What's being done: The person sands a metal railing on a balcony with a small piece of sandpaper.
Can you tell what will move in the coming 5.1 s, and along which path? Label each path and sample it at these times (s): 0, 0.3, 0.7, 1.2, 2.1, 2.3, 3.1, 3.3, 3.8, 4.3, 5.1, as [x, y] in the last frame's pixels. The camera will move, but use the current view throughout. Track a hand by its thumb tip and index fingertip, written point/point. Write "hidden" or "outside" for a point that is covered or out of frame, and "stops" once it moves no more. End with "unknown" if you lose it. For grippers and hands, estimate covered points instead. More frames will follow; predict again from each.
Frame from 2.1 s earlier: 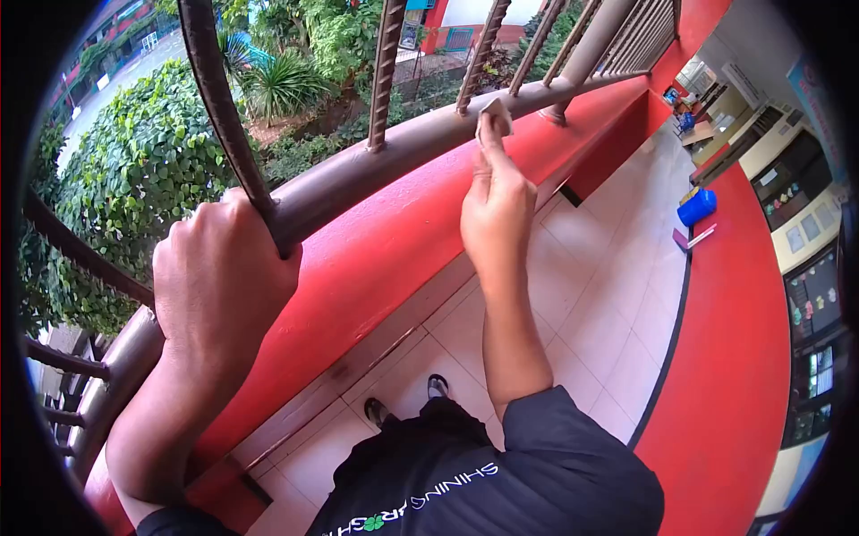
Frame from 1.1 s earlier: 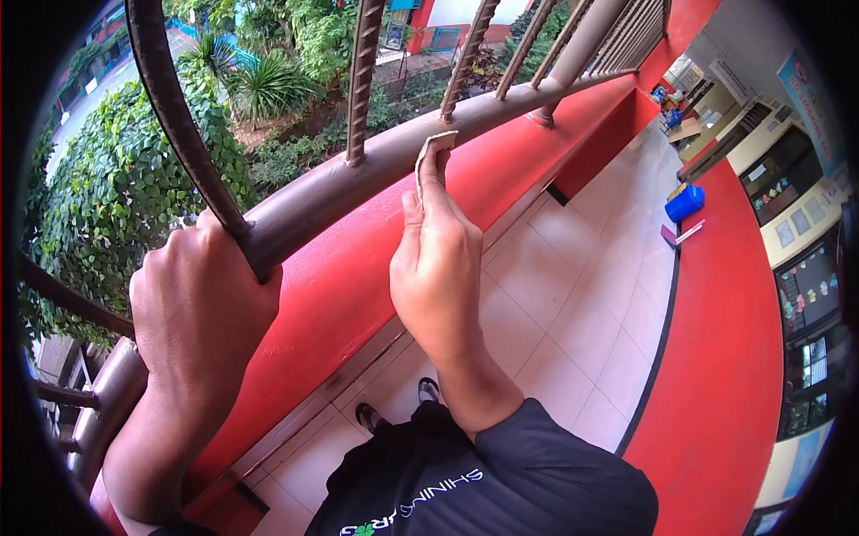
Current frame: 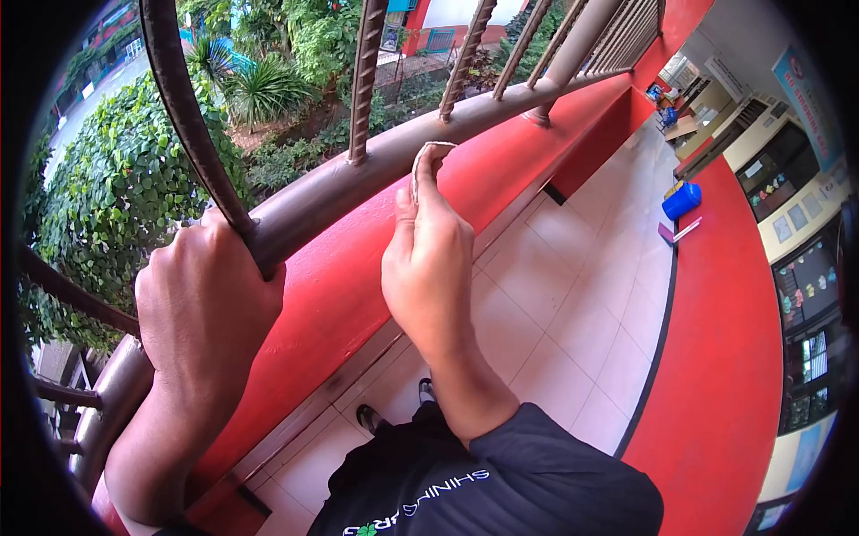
small brown piece of sandpaper: [428, 149] [438, 147] [474, 122] [454, 129] [505, 107] [528, 91] [517, 85] [520, 92] [581, 171] [522, 101] [346, 182]
right hand: [408, 178]/[432, 132] [420, 177]/[450, 128] [452, 148]/[480, 115] [437, 151]/[451, 123] [497, 127]/[501, 111] [519, 104]/[522, 92] [516, 100]/[510, 83] [516, 109]/[512, 88] [593, 178]/[582, 170] [526, 130]/[525, 102] [348, 246]/[342, 184]

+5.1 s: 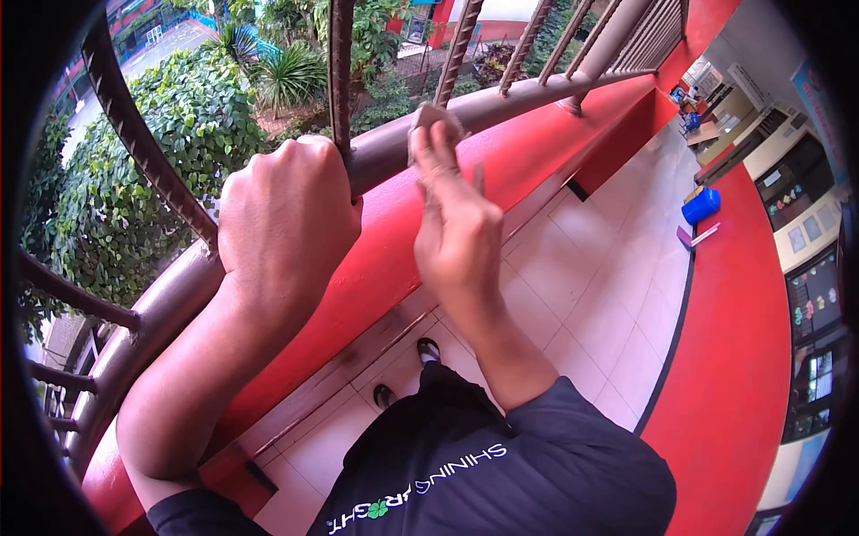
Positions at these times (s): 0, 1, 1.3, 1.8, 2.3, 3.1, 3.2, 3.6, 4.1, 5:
small brown piece of sandpaper: [435, 127] [406, 141] [466, 123] [478, 95] [470, 85] [472, 88] [455, 96] [478, 93] [527, 106] [496, 100]
left hand: [336, 186]/[306, 185] [319, 181]/[308, 187] [320, 184]/[309, 188] [316, 183]/[305, 188] [332, 190]/[304, 185] [319, 186]/[309, 187] stops
right hand: [431, 182]/[430, 129] [412, 203]/[389, 149] [463, 170]/[453, 122] [480, 127]/[473, 97] [476, 91]/[473, 91] [481, 104]/[475, 97] [463, 109]/[453, 98] [478, 120]/[466, 91] [511, 153]/[519, 101] [495, 154]/[485, 98]

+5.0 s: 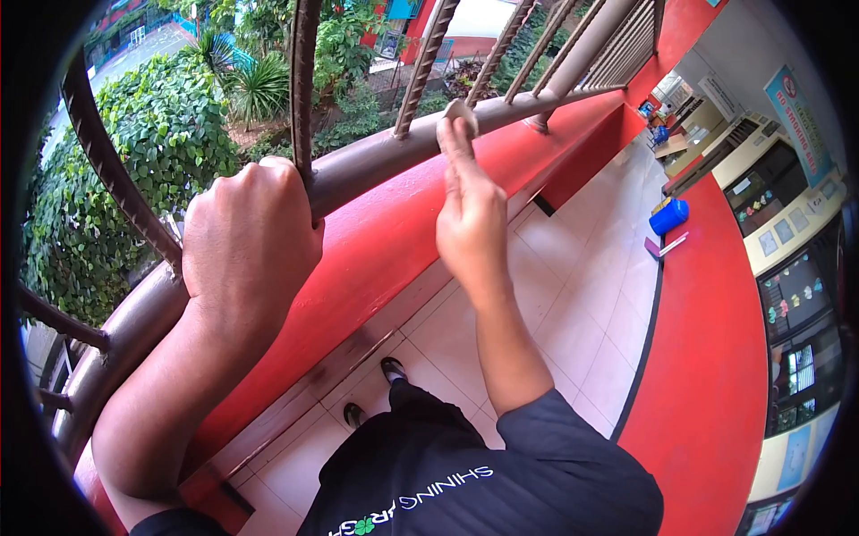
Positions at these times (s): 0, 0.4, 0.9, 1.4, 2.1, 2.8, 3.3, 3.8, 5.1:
small brown piece of sandpaper: [460, 119] [484, 121] [520, 143] [489, 124] [447, 148] [451, 145] [381, 183] [416, 167] [387, 185]
left hand: [288, 207]/[267, 204] [297, 214]/[268, 205] [311, 215]/[270, 194] [351, 148]/[256, 89] [380, 184]/[247, 114] [381, 182]/[255, 115] [381, 171]/[253, 115] [390, 173]/[271, 148] [389, 175]/[273, 156]
right hand: [458, 173]/[449, 117] [480, 165]/[477, 110] [534, 143]/[523, 125] [554, 120]/[504, 91] [505, 141]/[461, 108] [510, 142]/[447, 102] [423, 151]/[406, 124] [444, 157]/[417, 127] [405, 165]/[383, 149]

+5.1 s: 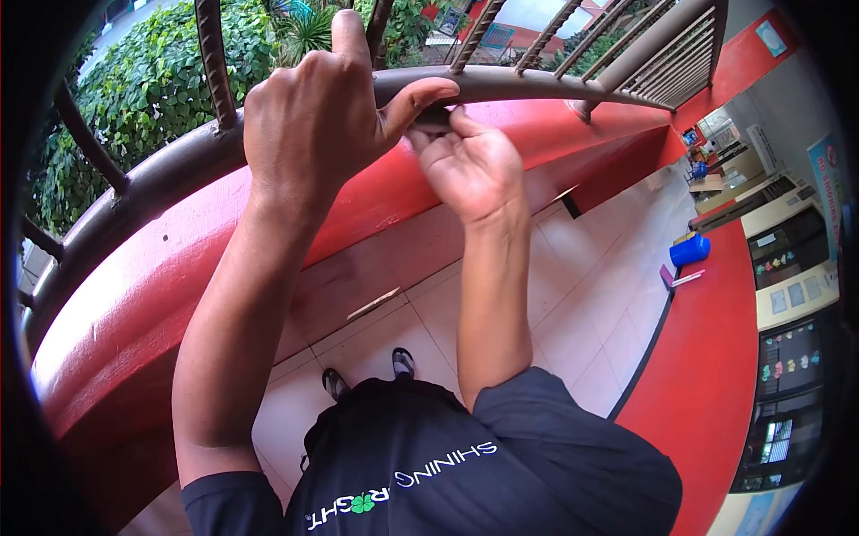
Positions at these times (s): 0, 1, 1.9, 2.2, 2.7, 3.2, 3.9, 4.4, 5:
small brown piece of sandpaper: [434, 118] [452, 112] [445, 112] [451, 102] [489, 104] [495, 103] [475, 108] [503, 106] [520, 106]
left hand: [444, 90]/[343, 55] [420, 72]/[333, 38] [431, 112]/[340, 55] [426, 119]/[339, 63] [425, 135]/[341, 63] [422, 143]/[341, 66] [408, 138]/[341, 74] [353, 100]/[337, 70] [337, 81]/[327, 81]
right hand: [454, 104]/[437, 85] [471, 99]/[466, 85] [454, 121]/[451, 102] [455, 92]/[462, 84] [527, 87]/[501, 64] [535, 85]/[508, 64] [527, 84]/[484, 63] [552, 79]/[499, 56] [569, 94]/[501, 74]

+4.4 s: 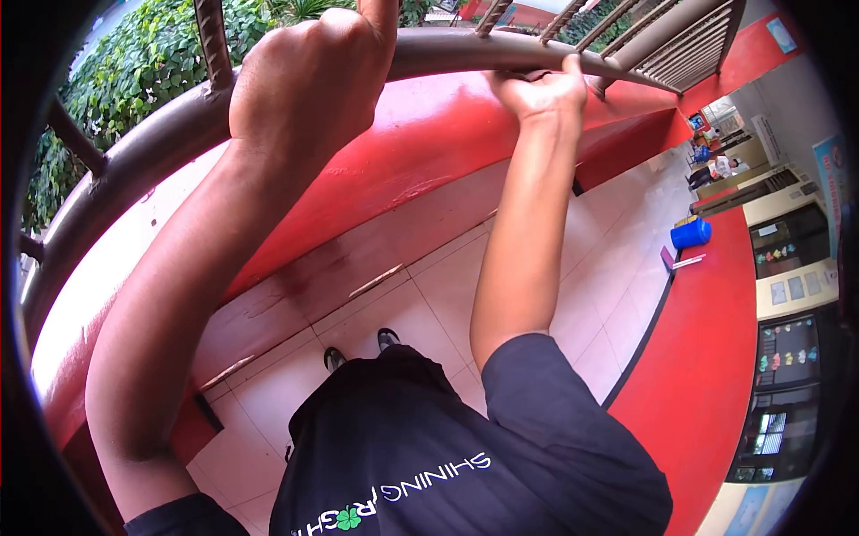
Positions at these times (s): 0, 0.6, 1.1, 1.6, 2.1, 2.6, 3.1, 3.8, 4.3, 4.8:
small brown piece of sandpaper: [523, 75] [539, 77] [449, 84] [438, 80] [477, 78] [489, 73] [470, 77] [406, 87] [443, 79] [452, 80]
left hand: [364, 60]/[348, 25] [348, 37]/[337, 37] [356, 31]/[340, 30] [349, 28]/[348, 23] [348, 26]/[349, 22] [350, 26]/[348, 22] [364, 24]/[347, 25] [356, 21]/[350, 22] [378, 25]/[348, 31] [363, 27]/[342, 33]
right hand: [576, 51]/[520, 23] [591, 68]/[519, 44] [540, 45]/[452, 23] [532, 48]/[432, 19] [553, 74]/[472, 21] [574, 64]/[488, 24] [550, 64]/[474, 20] [499, 52]/[389, 25] [535, 61]/[450, 24] [533, 56]/[461, 30]

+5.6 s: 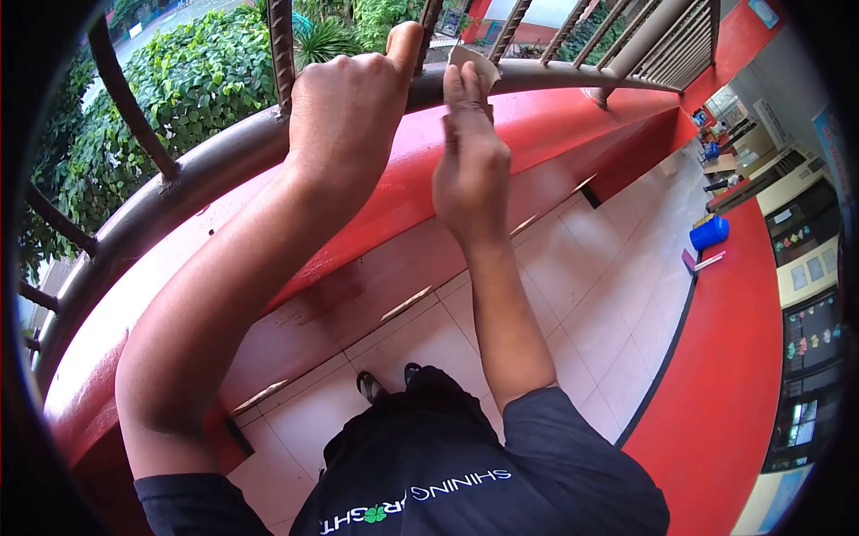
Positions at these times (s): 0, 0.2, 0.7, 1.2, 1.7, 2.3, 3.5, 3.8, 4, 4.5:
small brown piece of sandpaper: [474, 67] [486, 85] [516, 125] [445, 109] [460, 98] [440, 84] [444, 75] [441, 78] [451, 74] [443, 84]
left hand: [377, 75]/[387, 52] [371, 81]/[391, 45] [365, 74]/[369, 62] [389, 72]/[377, 64] [330, 101]/[330, 89] [337, 98]/[332, 90] [333, 98]/[328, 88] [334, 99]/[329, 92] [341, 96]/[334, 88] [331, 94]/[327, 86]
right hand: [457, 121]/[455, 62] [470, 142]/[464, 78] [524, 121]/[521, 97] [410, 116]/[423, 95] [439, 100]/[422, 98] [410, 98]/[431, 81] [449, 84]/[447, 62] [443, 72]/[438, 51] [448, 84]/[441, 67] [442, 93]/[434, 72]

